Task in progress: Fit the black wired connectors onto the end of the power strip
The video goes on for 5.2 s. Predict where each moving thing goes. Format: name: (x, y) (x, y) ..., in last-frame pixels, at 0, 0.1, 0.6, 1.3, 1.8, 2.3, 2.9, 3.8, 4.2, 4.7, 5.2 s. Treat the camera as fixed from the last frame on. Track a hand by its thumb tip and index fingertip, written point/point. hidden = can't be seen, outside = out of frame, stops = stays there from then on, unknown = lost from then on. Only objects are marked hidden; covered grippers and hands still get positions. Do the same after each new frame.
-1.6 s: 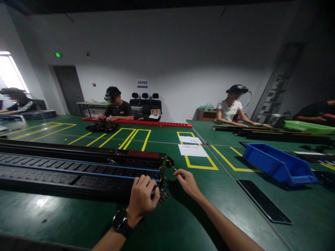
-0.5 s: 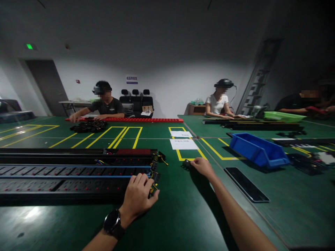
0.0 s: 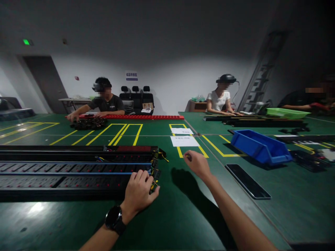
black connector block: (157, 174) (157, 174) (157, 174) (157, 174) (157, 174) (157, 174) (157, 174) (195, 156) (196, 157) (196, 158) (196, 160)
left hand: (157, 186)/(152, 183) (157, 186)/(151, 183) (157, 186)/(152, 184) (153, 183)/(150, 183) (152, 181)/(149, 180) (154, 182)/(151, 182) (153, 185)/(152, 186) (154, 183)/(152, 185) (154, 183)/(152, 185) (154, 183)/(152, 185) (154, 183)/(155, 174)
right hand: (184, 158)/(184, 159) (172, 168)/(170, 168) (162, 187)/(154, 185) (158, 187)/(153, 189) (159, 186)/(148, 184) (180, 162)/(178, 164) (162, 177)/(154, 170) (200, 154)/(198, 152) (193, 157)/(197, 160) (188, 153)/(188, 152) (160, 172)/(155, 167)

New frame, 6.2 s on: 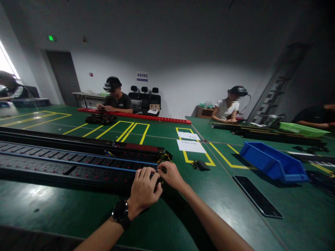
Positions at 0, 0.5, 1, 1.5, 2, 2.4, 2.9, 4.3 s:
right hand: (159, 170)/(158, 171) (159, 169)/(159, 171) (160, 166)/(159, 168) (199, 150)/(197, 151) (200, 155)/(199, 156) (199, 160)/(198, 161) (192, 156)/(191, 157) (216, 162)/(216, 161)

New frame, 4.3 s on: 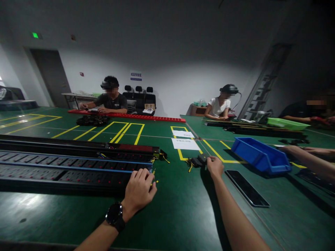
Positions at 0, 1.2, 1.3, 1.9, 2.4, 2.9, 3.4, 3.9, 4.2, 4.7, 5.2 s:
black connector with yellow wire: (163, 155) (163, 155) (164, 156) (174, 152) (177, 153) stops
right hand: (210, 158)/(209, 158) (178, 155)/(177, 153) (172, 156)/(170, 153) (172, 155)/(172, 155) (165, 161)/(165, 159) (164, 163)/(158, 162) (172, 163)/(169, 162) (174, 162)/(172, 161) (157, 158)/(156, 157) (154, 158)/(153, 158) (152, 157)/(152, 159)

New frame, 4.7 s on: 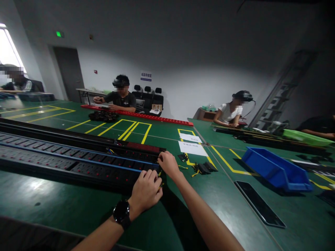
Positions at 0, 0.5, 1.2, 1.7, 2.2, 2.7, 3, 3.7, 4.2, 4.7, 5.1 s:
right hand: (160, 158)/(159, 159) (158, 157)/(158, 159) (190, 166)/(191, 168) (213, 169)/(213, 169) (212, 170)/(213, 169) (211, 170)/(212, 168) (211, 169)/(211, 166) (212, 168)/(212, 169) (211, 173)/(211, 174) (166, 172)/(166, 172) (160, 178)/(160, 178)

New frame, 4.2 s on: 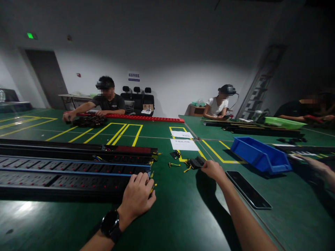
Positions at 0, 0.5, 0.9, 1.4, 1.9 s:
right hand: (204, 168)/(203, 169) (158, 173)/(158, 174) (152, 181)/(152, 180) (152, 182)/(152, 182) (154, 177)/(155, 186)

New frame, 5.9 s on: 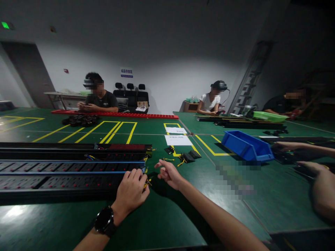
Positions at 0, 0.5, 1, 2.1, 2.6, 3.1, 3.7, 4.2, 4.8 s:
black connector with yellow wire: (170, 150) (170, 150) hidden (157, 170) (154, 185) (151, 183) stops
left hand: (146, 184)/(145, 182) (147, 186)/(145, 184) (147, 187)/(145, 185) (151, 191)/(146, 185) (156, 195)/(146, 186) (150, 188)/(146, 185) (147, 188)/(146, 186) stops
right hand: (159, 160)/(157, 167) (161, 159)/(161, 161) (172, 150)/(171, 148) (160, 171)/(164, 172) (158, 185)/(160, 183) (154, 182)/(152, 182) stops

